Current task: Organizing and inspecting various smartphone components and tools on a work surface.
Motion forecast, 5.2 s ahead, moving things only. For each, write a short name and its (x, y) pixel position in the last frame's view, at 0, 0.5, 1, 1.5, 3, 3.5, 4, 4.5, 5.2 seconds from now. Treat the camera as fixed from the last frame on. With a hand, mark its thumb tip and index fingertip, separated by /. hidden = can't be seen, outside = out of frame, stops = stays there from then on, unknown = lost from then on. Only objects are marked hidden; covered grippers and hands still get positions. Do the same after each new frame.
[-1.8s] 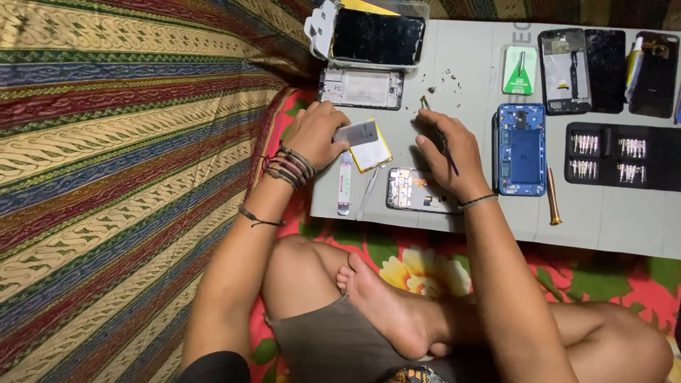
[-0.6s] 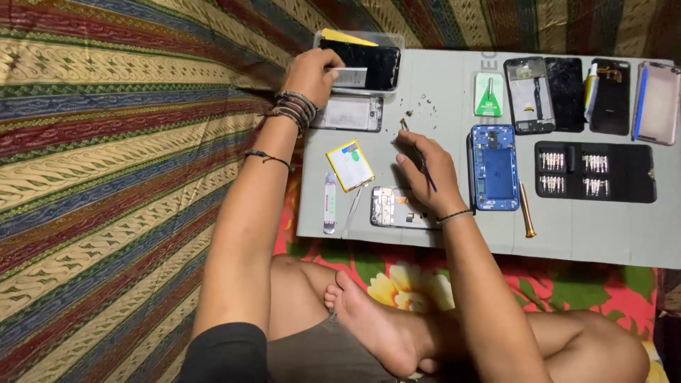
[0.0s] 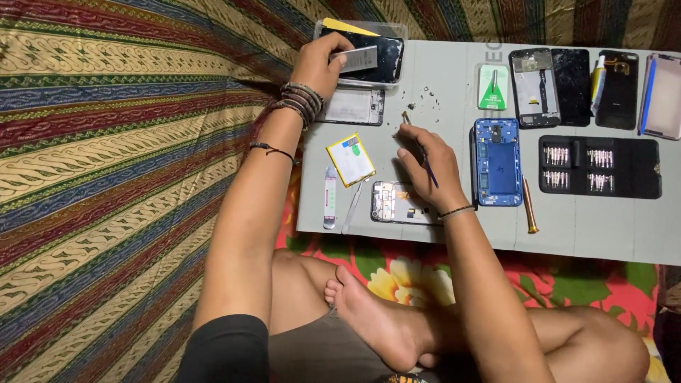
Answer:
gray phone battery: (358, 60) (351, 50) (336, 41) (364, 79) stops
white plastic latch piece: hidden hidden hidden hidden hidden (291, 133) (301, 72) (377, 17) (382, 32)
left hand: (340, 57)/(348, 52) (332, 54)/(336, 48) (322, 51)/(324, 42) (329, 51)/(342, 41) (305, 113)/(294, 118) (299, 144)/(295, 138) (300, 97)/(282, 70) (353, 25)/(363, 13) (366, 35)/(362, 34)

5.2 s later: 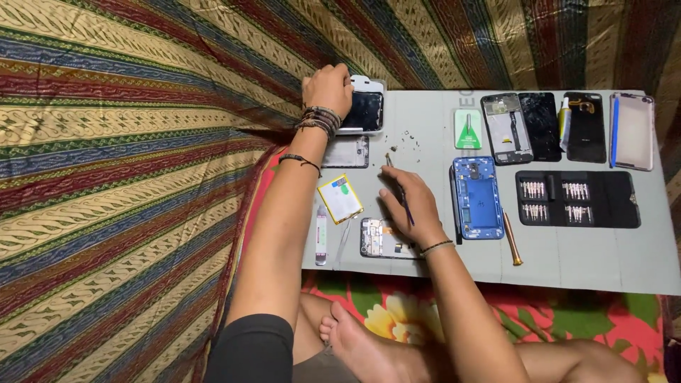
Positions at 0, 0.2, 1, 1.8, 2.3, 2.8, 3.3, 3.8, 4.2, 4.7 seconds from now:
opened phone with orange ribbon cable: (392, 240) (392, 240) (392, 240) (392, 240) (393, 231) (395, 231) (405, 252) (405, 255) (410, 255) (389, 245)
thin purple brush: (401, 191) (401, 190) (404, 189) (431, 255) (438, 243) (439, 240) (449, 269) (444, 281) (450, 289) (467, 298)
left hand: (348, 86)/(344, 85) (349, 86)/(344, 75) (324, 199)/(312, 179) (320, 186)/(307, 174) (319, 185)/(306, 173) (319, 185)/(306, 173) (318, 185)/(306, 174) (311, 181)/(298, 167) (367, 266)/(378, 272) (394, 262)/(398, 265)
right hand: (385, 194)/(384, 170) (385, 194)/(385, 170) (383, 192)/(385, 169) (406, 255)/(415, 230) (414, 252)/(423, 218) (414, 256)/(424, 214) (412, 276)/(440, 240) (405, 283)/(439, 256) (409, 282)/(446, 255) (450, 285)/(462, 257)

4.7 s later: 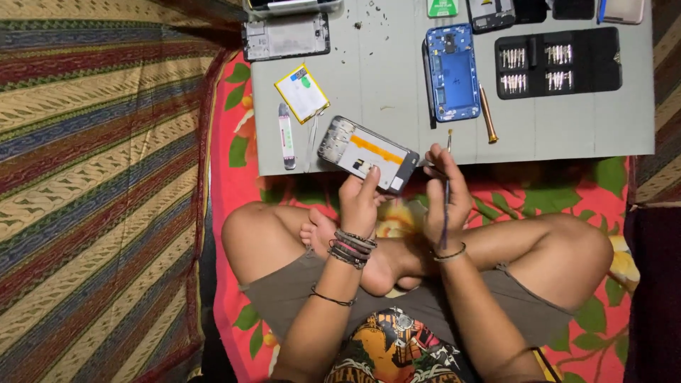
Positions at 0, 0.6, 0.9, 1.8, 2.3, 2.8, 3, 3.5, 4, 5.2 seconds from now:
opened phone with orange ribbon cable: (368, 155) (341, 153) (337, 156) (337, 163) (336, 163) (338, 164) (340, 167) (339, 168) (339, 162) (326, 166)
thin purple brush: (447, 191) (446, 203) (448, 199) (413, 202) (420, 201) (428, 197) (434, 192) (425, 199) (420, 209) (449, 197)
left hand: (374, 171)/(379, 175) (351, 172)/(358, 173) (349, 170)/(353, 179) (356, 173)/(363, 181) (356, 175)/(362, 186) (356, 181)/(359, 179) (355, 184)/(357, 180) (356, 183)/(357, 178) (357, 181)/(357, 176) (340, 181)/(339, 171)
right hand: (429, 180)/(441, 150) (425, 184)/(422, 165) (424, 179)/(419, 162) (392, 180)/(383, 171) (396, 178)/(387, 170) (403, 175)/(393, 169) (409, 172)/(398, 166) (405, 179)/(395, 172) (395, 184)/(387, 178) (417, 176)/(410, 169)

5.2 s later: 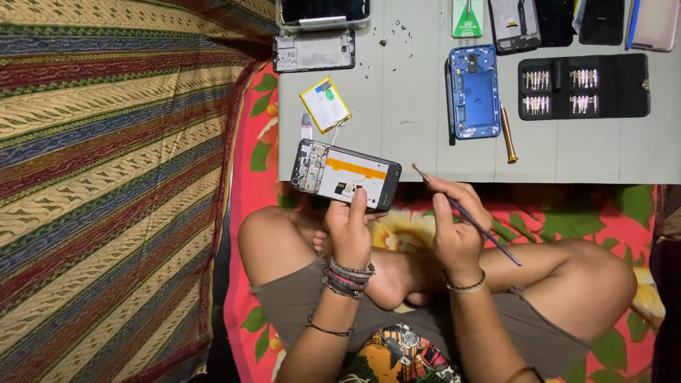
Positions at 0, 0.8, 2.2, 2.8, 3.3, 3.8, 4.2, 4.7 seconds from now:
thin purple brush: (466, 215) (457, 212) (463, 231) (467, 230) (481, 225) (466, 230) (460, 241) (447, 241)
left hand: (358, 192)/(357, 181) (358, 192)/(360, 183) (346, 186)/(357, 189) (349, 191)/(359, 192) (355, 194)/(358, 188) (351, 195)/(355, 186) (354, 194)/(360, 188) (357, 198)/(366, 207)
right hand: (435, 192)/(428, 185) (424, 186)/(417, 183) (424, 209)/(417, 207) (432, 209)/(422, 207) (439, 208)/(431, 206) (420, 218)/(413, 218) (412, 221)/(406, 220) (400, 223)/(392, 220)

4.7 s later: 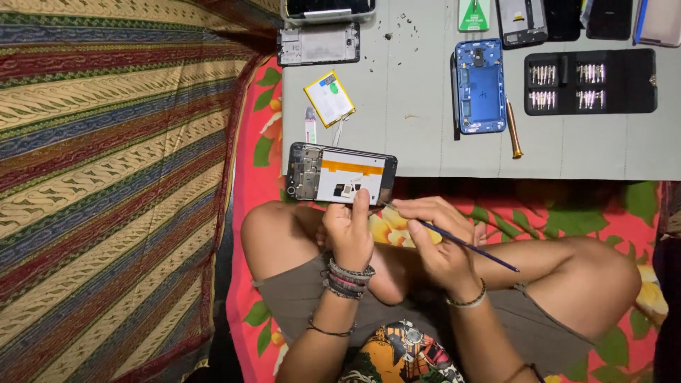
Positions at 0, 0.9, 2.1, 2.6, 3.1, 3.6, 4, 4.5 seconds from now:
opened phone with orange ribbon cable: (342, 174) (418, 198) (437, 193) (425, 198) (418, 192) (389, 129) (385, 102) (381, 108)
thin purple brush: (452, 237) (459, 206) (472, 208) (459, 213) (455, 208) (418, 135) (403, 102) (400, 108)
silver tweezers: (338, 133) (338, 133) (276, 130) (288, 140) stops
flat metal pry tool with label: (311, 129) (311, 129) (311, 129) (311, 129) (251, 144) (243, 165) (224, 176) (300, 165)
left hand: (361, 194)/(369, 203) (399, 212)/(394, 199) (289, 151)/(282, 143) (316, 165)/(302, 143) (248, 173)/(246, 163) (245, 193)/(244, 183) (243, 194)/(239, 189) (300, 195)/(291, 185)
right hand: (405, 219)/(397, 216) (428, 212)/(430, 227) (447, 206)/(449, 224) (435, 210)/(438, 227) (430, 206)/(432, 222) (402, 139)/(400, 157) (396, 116)/(396, 128) (396, 121)/(400, 108)

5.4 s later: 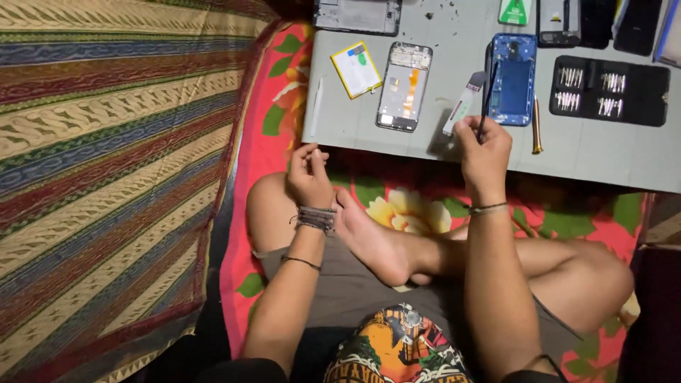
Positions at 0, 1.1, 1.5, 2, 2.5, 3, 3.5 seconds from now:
thin purple brush: (484, 110) (431, 175) (376, 195) (373, 205) (433, 189) (417, 200) (409, 203)
flat metal pry tool with label: (464, 103) (428, 88) stops
left hand: (316, 150)/(318, 144) (339, 160)/(344, 156) (330, 166)/(336, 164) (330, 165)/(332, 164) (386, 184)/(384, 177) (394, 213)/(391, 201) (376, 202)/(371, 200)
right hand: (458, 123)/(459, 123) (419, 183)/(417, 178) (378, 202)/(375, 200) (378, 212)/(371, 208) (437, 189)/(448, 195) (430, 213)/(427, 198) (424, 216)/(428, 214)

